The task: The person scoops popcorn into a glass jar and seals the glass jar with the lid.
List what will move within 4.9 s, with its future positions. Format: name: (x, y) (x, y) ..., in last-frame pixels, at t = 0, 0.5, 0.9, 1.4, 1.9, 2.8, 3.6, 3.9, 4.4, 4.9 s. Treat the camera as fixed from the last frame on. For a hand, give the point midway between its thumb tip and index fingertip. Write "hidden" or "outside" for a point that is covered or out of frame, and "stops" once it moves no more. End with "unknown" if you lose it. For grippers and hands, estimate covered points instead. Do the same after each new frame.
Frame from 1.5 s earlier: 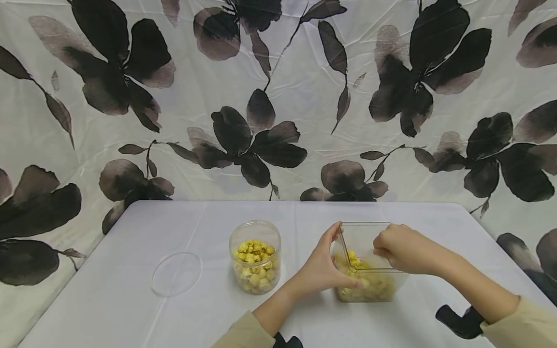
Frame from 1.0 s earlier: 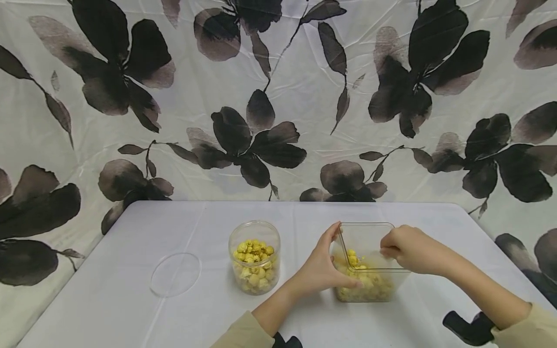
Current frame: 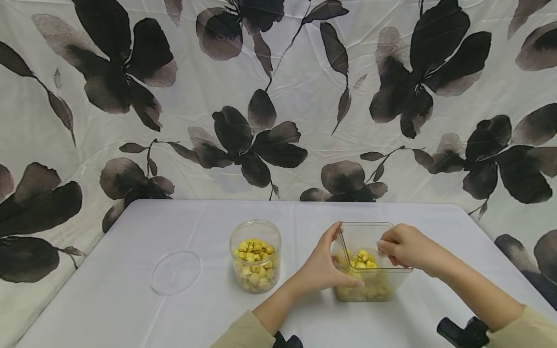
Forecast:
right hand: (368, 251) (372, 251) (364, 247) (366, 248) (366, 246) (370, 247) (369, 254) (374, 253) (378, 250) (385, 251)

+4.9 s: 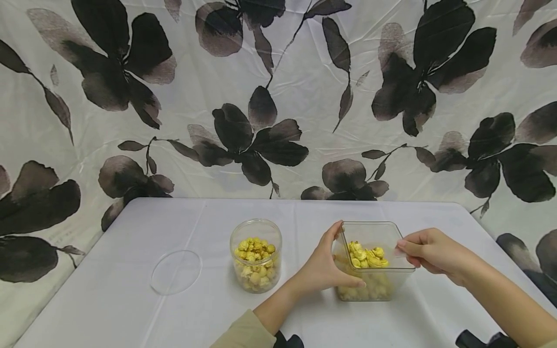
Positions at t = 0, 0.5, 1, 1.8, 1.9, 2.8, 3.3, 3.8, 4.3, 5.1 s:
translucent plastic scoop: (373, 256) (371, 252) (377, 256) (380, 256) (380, 256) (382, 250) (384, 244) (386, 239) (387, 233) (381, 221)
right hand: (387, 250) (382, 244) (393, 247) (398, 245) (398, 246) (402, 243) (405, 241) (407, 236) (409, 230) (402, 219)

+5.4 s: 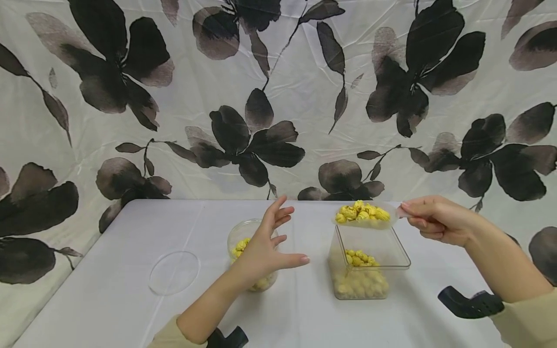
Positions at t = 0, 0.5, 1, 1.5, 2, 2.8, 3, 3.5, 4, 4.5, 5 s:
translucent plastic scoop: (368, 215) (347, 208) (322, 207) (296, 212) (277, 222) (272, 220) (277, 216) (296, 206) (313, 200) (328, 198) (348, 199)
left hand: (288, 223) (246, 215) (229, 232) (237, 244) stops
right hand: (390, 212) (368, 204) (340, 201) (314, 203) (292, 210) (282, 206) (289, 203) (318, 199) (335, 196) (350, 195) (371, 199)

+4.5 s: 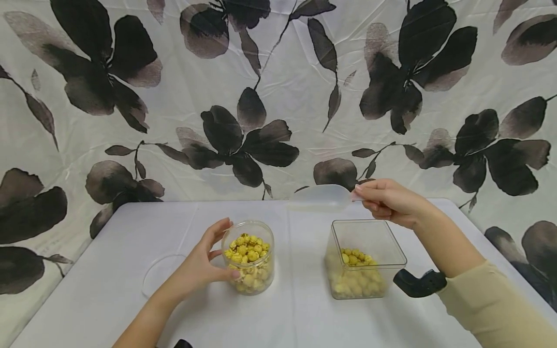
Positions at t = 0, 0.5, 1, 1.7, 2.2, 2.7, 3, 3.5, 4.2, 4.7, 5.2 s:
translucent plastic scoop: (323, 198) (343, 199) (366, 198) (383, 219) (362, 240) (350, 254) (350, 259) (362, 260) (353, 263) (368, 256) (364, 260)
left hand: (228, 243) (229, 228) (255, 218) (316, 238) (332, 245) stops
right hand: (345, 195) (366, 198) (388, 197) (398, 209) (365, 229) (348, 245) (350, 253) (370, 255) (355, 256) (366, 241) unknown

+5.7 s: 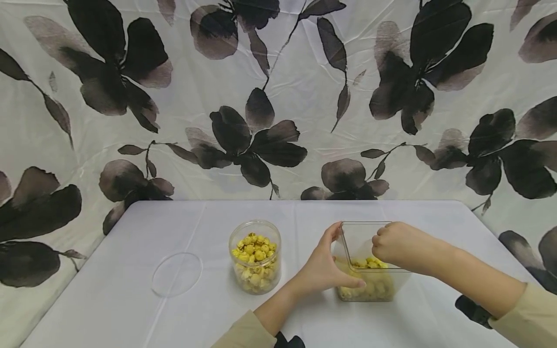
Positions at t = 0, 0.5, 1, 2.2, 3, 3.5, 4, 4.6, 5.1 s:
translucent plastic scoop: (369, 265) (373, 263) (371, 260) (369, 264) (369, 260) (369, 256) (369, 250) (374, 256) (379, 257)
right hand: (378, 245) (381, 252) (379, 248) (377, 252) (375, 250) (375, 246) (377, 241) (386, 245) (390, 246)

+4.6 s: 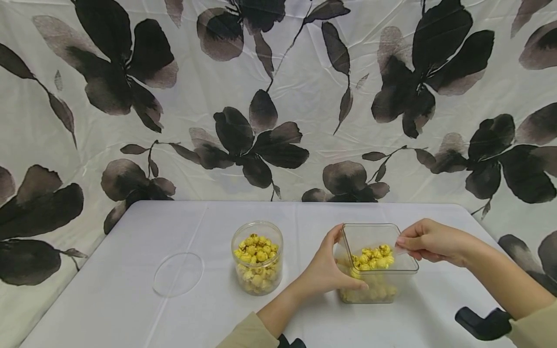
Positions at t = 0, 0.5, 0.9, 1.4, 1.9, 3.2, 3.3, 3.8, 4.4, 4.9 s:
translucent plastic scoop: (376, 257) (380, 258) (379, 251) (380, 252) (381, 248) (382, 243) (382, 243) (384, 241) (387, 239) (390, 237)
right hand: (388, 246) (392, 248) (392, 241) (396, 241) (400, 240) (401, 239) (402, 239) (404, 237) (407, 234) (408, 233)

